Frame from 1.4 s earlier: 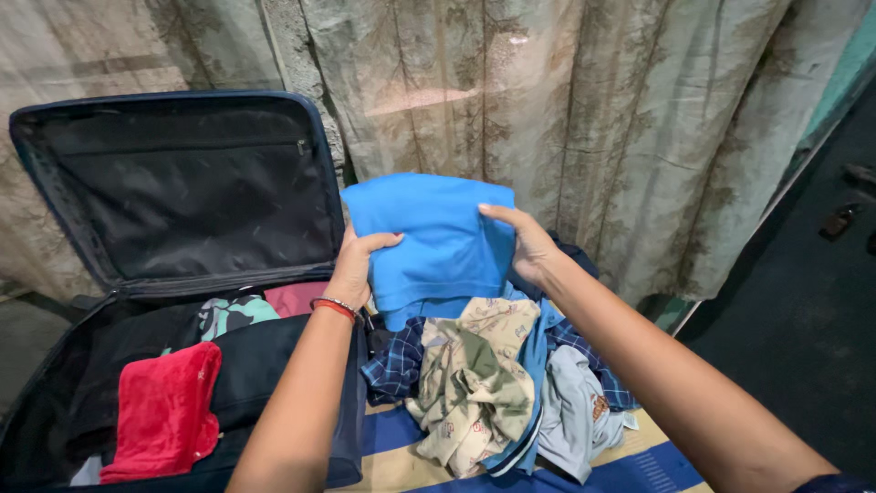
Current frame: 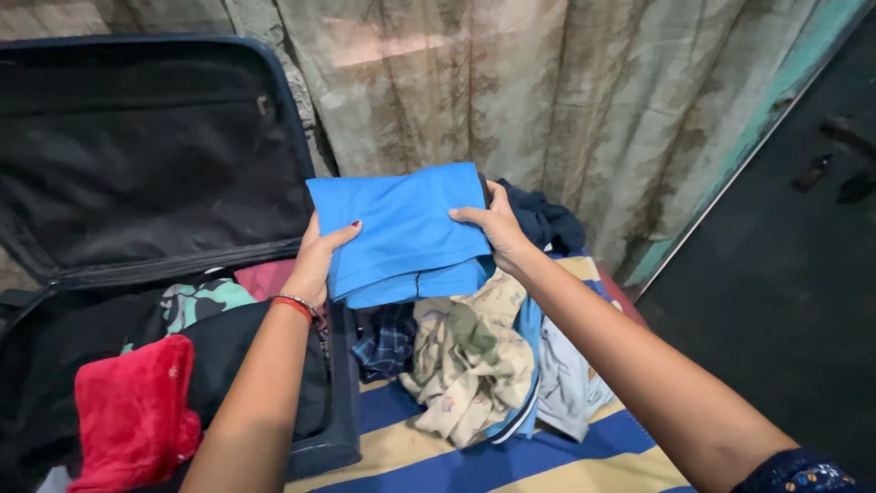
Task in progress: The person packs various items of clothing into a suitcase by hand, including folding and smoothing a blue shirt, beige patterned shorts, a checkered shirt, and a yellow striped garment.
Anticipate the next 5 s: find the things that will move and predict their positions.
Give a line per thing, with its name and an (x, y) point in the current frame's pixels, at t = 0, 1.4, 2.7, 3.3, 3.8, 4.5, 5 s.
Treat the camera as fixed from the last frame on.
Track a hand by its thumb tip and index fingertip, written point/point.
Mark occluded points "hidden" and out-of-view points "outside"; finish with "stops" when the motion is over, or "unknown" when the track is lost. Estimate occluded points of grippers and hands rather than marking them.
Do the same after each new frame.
bright blue folded shirt: (402, 233) (264, 310) stops
beige patterned shorts: (469, 359) (469, 359) (469, 359) (469, 359) (486, 339) (430, 244) (448, 264)
left hand: (357, 226)/(348, 201) (260, 310)/(245, 272) (274, 310)/(253, 290) (448, 333)/(424, 292) (480, 355)/(442, 298) (385, 216)/(395, 207) (366, 234)/(368, 253)
right hand: (452, 211)/(474, 181) (286, 302)/(294, 268) (309, 322)/(304, 296) (464, 342)/(482, 296) (496, 309)/(492, 300) (494, 235)/(483, 221) (491, 209)/(495, 214)

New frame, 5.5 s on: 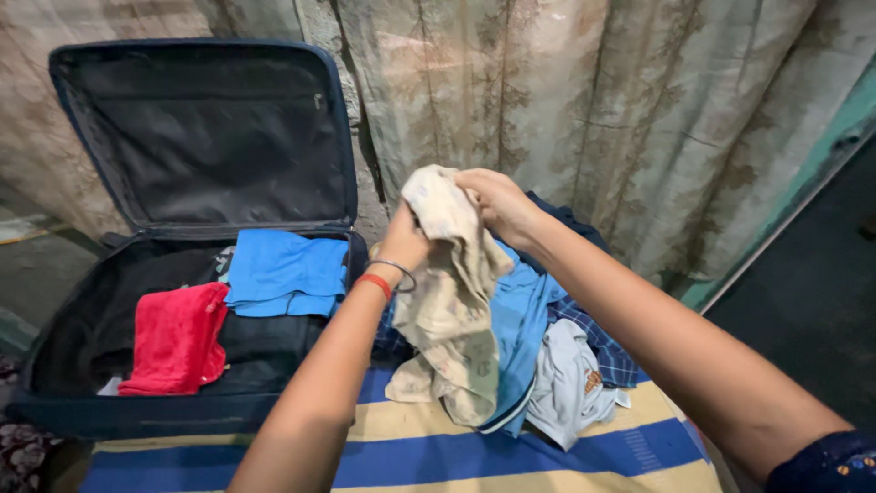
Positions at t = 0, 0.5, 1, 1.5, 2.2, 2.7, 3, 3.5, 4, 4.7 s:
beige patterned shorts: (449, 290) (429, 299) (430, 298) (404, 294) (351, 295) (360, 258) (394, 251) (377, 271) (381, 276) (363, 296)
left hand: (447, 233)/(430, 185) (380, 205)/(377, 213) (383, 210)/(376, 200) (329, 180)/(330, 179) (260, 181)/(275, 181) (290, 196)/(285, 191) (287, 211)/(293, 213) (364, 227)/(342, 192) (351, 254)/(359, 237) (338, 179)/(346, 164)
right hand: (458, 179)/(452, 183) (435, 279)/(431, 232) (415, 276)/(411, 218) (377, 230)/(392, 185) (381, 182)/(375, 202) (422, 191)/(416, 191) (462, 144)/(463, 140) (374, 136)/(370, 133) (392, 132)/(385, 136) (333, 217)/(345, 204)

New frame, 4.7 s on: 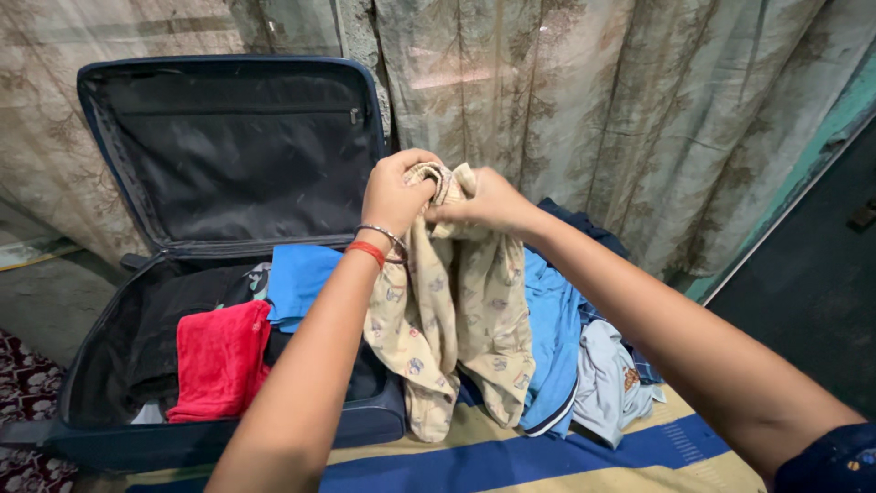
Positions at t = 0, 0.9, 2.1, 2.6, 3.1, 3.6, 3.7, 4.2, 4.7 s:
beige patterned shorts: (452, 294) (455, 259) (446, 288) (432, 270) (459, 245) (461, 253) (464, 252) (464, 265) (452, 272)
left hand: (429, 181)/(434, 167) (358, 175)/(369, 178) (396, 176)/(401, 167) (361, 128)/(372, 122) (373, 141)/(384, 149) (384, 176)/(390, 170) (381, 175)/(392, 171) (420, 158)/(424, 157) (427, 156)/(412, 136)
right hand: (433, 218)/(438, 205) (532, 133)/(523, 140) (462, 180)/(466, 167) (467, 221)/(450, 207) (496, 104)/(491, 94) (507, 118)/(501, 114) (509, 129)/(499, 129) (491, 146)/(510, 142) (469, 160)/(464, 153)

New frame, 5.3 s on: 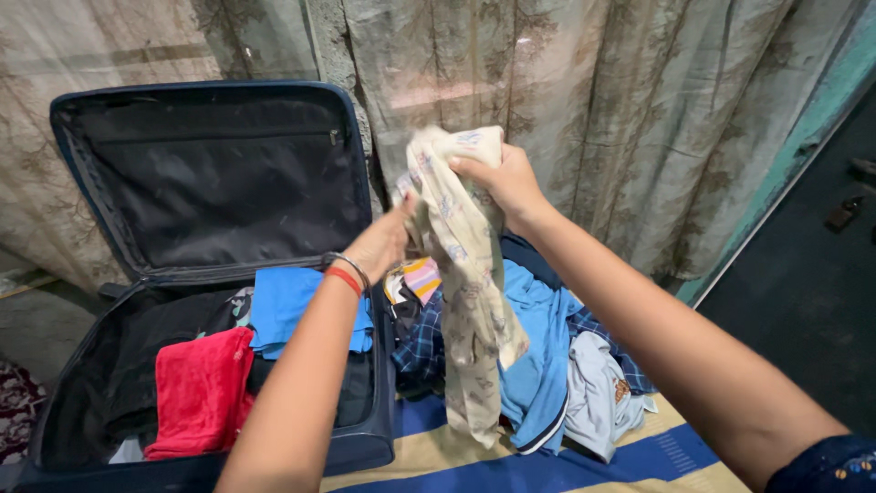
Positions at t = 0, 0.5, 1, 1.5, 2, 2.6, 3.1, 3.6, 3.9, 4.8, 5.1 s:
beige patterned shorts: (465, 274) (437, 288) (419, 280) (427, 272) (433, 262) (465, 261) (453, 256) (447, 261) (438, 245) (454, 247) (474, 250)
left hand: (412, 197)/(433, 201) (408, 195)/(415, 187) (373, 174)/(388, 172) (386, 177)/(391, 171) (394, 187)/(408, 177) (430, 229)/(440, 220) (427, 210)/(429, 199) (407, 188)/(415, 182) (402, 171)/(415, 166) (421, 210)/(408, 206) (457, 234)/(436, 217)
right hand: (453, 165)/(451, 154) (469, 177)/(482, 167) (447, 267)/(448, 242) (456, 254)/(451, 233) (451, 242)/(447, 232) (465, 206)/(458, 196) (464, 198)/(462, 188) (478, 191)/(486, 189) (463, 239)/(457, 205) (472, 203)/(463, 193) (476, 190)/(474, 176)

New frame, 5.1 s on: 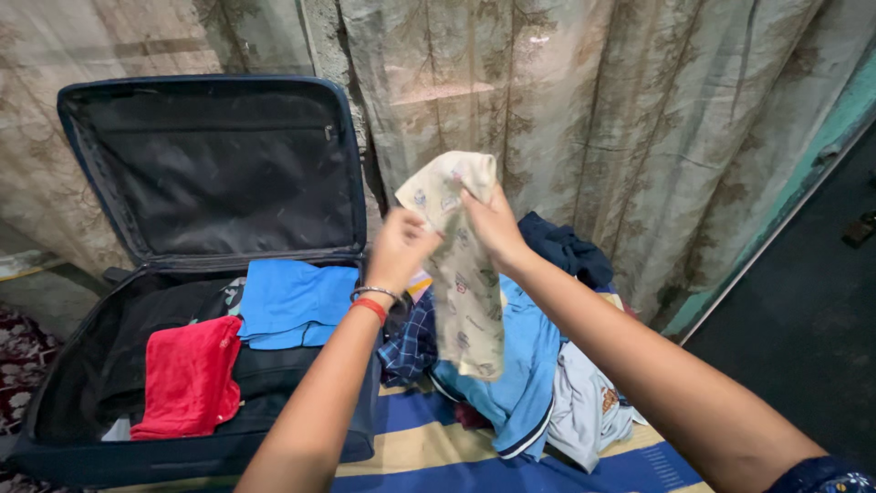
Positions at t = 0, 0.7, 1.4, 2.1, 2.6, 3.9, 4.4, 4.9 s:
beige patterned shorts: (460, 253) (421, 254) (413, 248) (442, 261) (454, 258) (257, 356) (254, 360) (276, 365)
left hand: (442, 236)/(423, 218) (393, 227)/(409, 220) (341, 234)/(369, 214) (359, 197)/(403, 191) (439, 259)/(420, 230) (238, 322)/(254, 312) (279, 353)/(271, 306) (294, 424)/(288, 334)
right hand: (463, 193)/(462, 179) (455, 270)/(447, 233) (474, 292)/(447, 271) (464, 276)/(449, 256) (481, 208)/(465, 212) (286, 325)/(317, 297) (282, 344)/(284, 304) (302, 400)/(292, 339)

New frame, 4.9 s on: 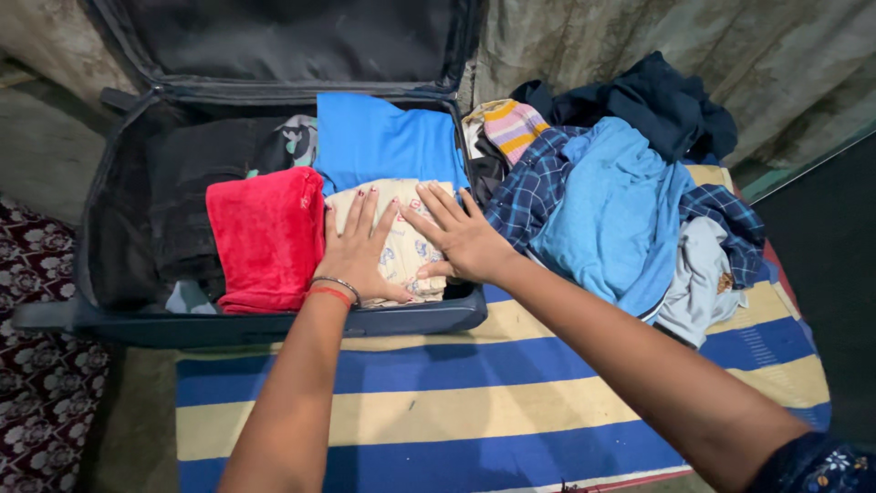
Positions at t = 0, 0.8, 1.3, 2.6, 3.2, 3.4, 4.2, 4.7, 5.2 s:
beige patterned shorts: (394, 240) (395, 240) (392, 231) (421, 253) stops
light blue shirt with navy striped trim: (613, 214) (613, 214) (613, 214) (623, 221) (662, 199) (639, 164) (612, 156) (539, 191) (522, 175)
left hand: (407, 303)/(392, 200) (408, 303)/(392, 204) (406, 286)/(396, 191) (594, 208)/(583, 185) (626, 184)/(610, 157) (595, 121)/(587, 124) (565, 116)/(543, 70) (481, 52)/(484, 40) (441, 47)/(443, 43)
right hand: (420, 279)/(404, 209) (420, 294)/(405, 213) (425, 268)/(414, 202) (605, 224)/(621, 214) (648, 134)/(653, 134) (663, 98)/(660, 85) (644, 39)/(634, 30) (583, 133)/(567, 115) (641, 103)/(624, 87)

